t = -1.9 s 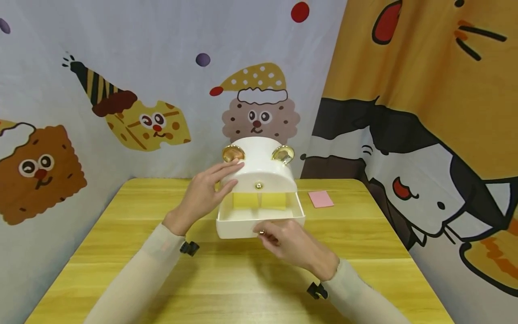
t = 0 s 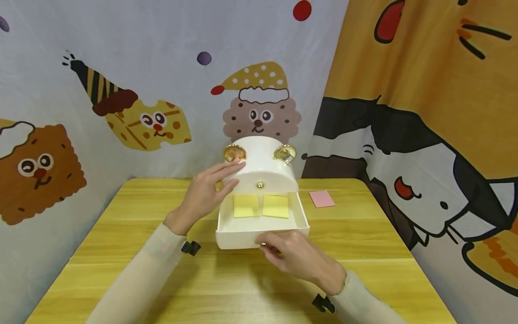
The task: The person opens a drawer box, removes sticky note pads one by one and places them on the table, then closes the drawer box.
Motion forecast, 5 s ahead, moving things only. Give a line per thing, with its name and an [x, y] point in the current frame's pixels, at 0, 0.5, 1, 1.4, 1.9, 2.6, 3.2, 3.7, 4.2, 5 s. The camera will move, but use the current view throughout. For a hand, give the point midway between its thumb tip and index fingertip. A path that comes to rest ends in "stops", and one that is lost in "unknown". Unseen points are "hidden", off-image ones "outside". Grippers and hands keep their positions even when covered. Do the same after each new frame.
right hand: [261, 249] [262, 252] [263, 253] [262, 254] [262, 258] [262, 262] [263, 261] [266, 252] [266, 238] [261, 218]

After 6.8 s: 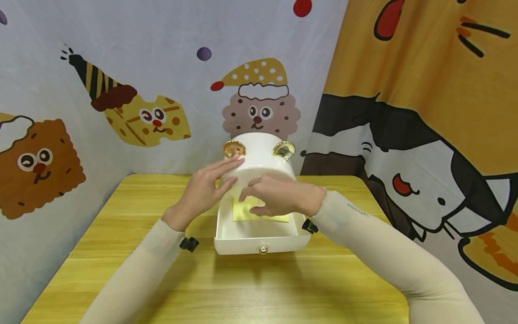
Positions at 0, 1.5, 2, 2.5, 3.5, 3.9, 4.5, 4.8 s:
right hand: [247, 208] [244, 215] [244, 218] [241, 218] [242, 221] [243, 221] [244, 225] [242, 226]

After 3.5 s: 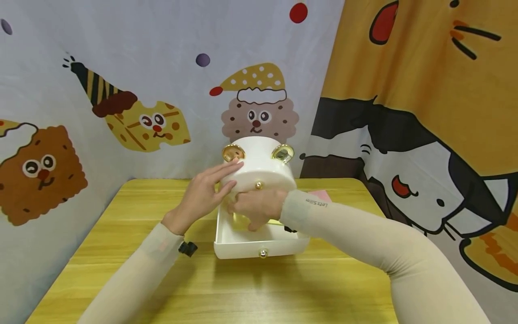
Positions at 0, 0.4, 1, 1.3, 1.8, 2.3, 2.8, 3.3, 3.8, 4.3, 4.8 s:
yellow sticky note pad: [244, 218] [243, 218] [244, 220] [244, 221] [243, 218] [243, 217] [245, 215] [247, 213] [252, 211] [260, 208] [266, 206]
right hand: [242, 224] [243, 224] [243, 227] [241, 229] [240, 226] [239, 222] [240, 220] [244, 217] [249, 216] [256, 213] [261, 212]

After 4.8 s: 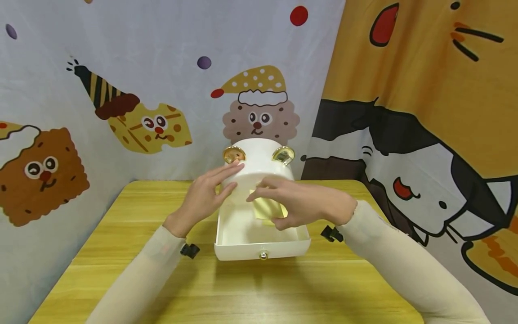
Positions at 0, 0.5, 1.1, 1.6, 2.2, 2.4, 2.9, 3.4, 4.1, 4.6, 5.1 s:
yellow sticky note pad: [267, 208] [278, 205] [294, 199] [306, 196] [316, 195] [317, 196] [319, 200] [317, 205] [317, 210] [317, 212] [319, 215]
right hand: [262, 213] [272, 208] [289, 203] [303, 200] [312, 198] [314, 198] [317, 201] [315, 206] [317, 210] [318, 214] [316, 217]

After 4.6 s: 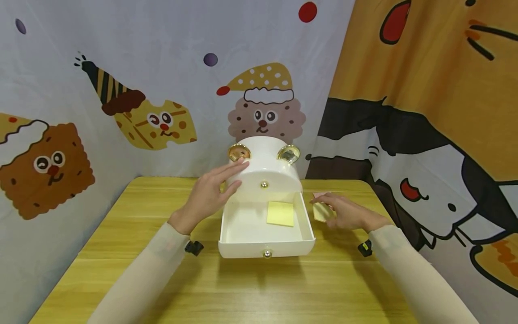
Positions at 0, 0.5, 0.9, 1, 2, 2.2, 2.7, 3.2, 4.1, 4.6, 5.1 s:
right hand: [322, 214] [321, 217] [321, 218] [321, 219] [321, 223] [320, 223] [321, 222] [320, 218] [318, 209] [318, 204] [314, 203]

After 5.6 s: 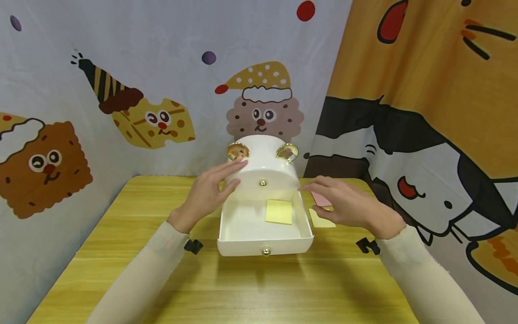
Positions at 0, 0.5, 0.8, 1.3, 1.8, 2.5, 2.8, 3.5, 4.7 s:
right hand: [308, 202] [299, 205] [294, 206] [283, 207] [274, 209] [268, 213] [267, 216] [266, 218] [276, 216]

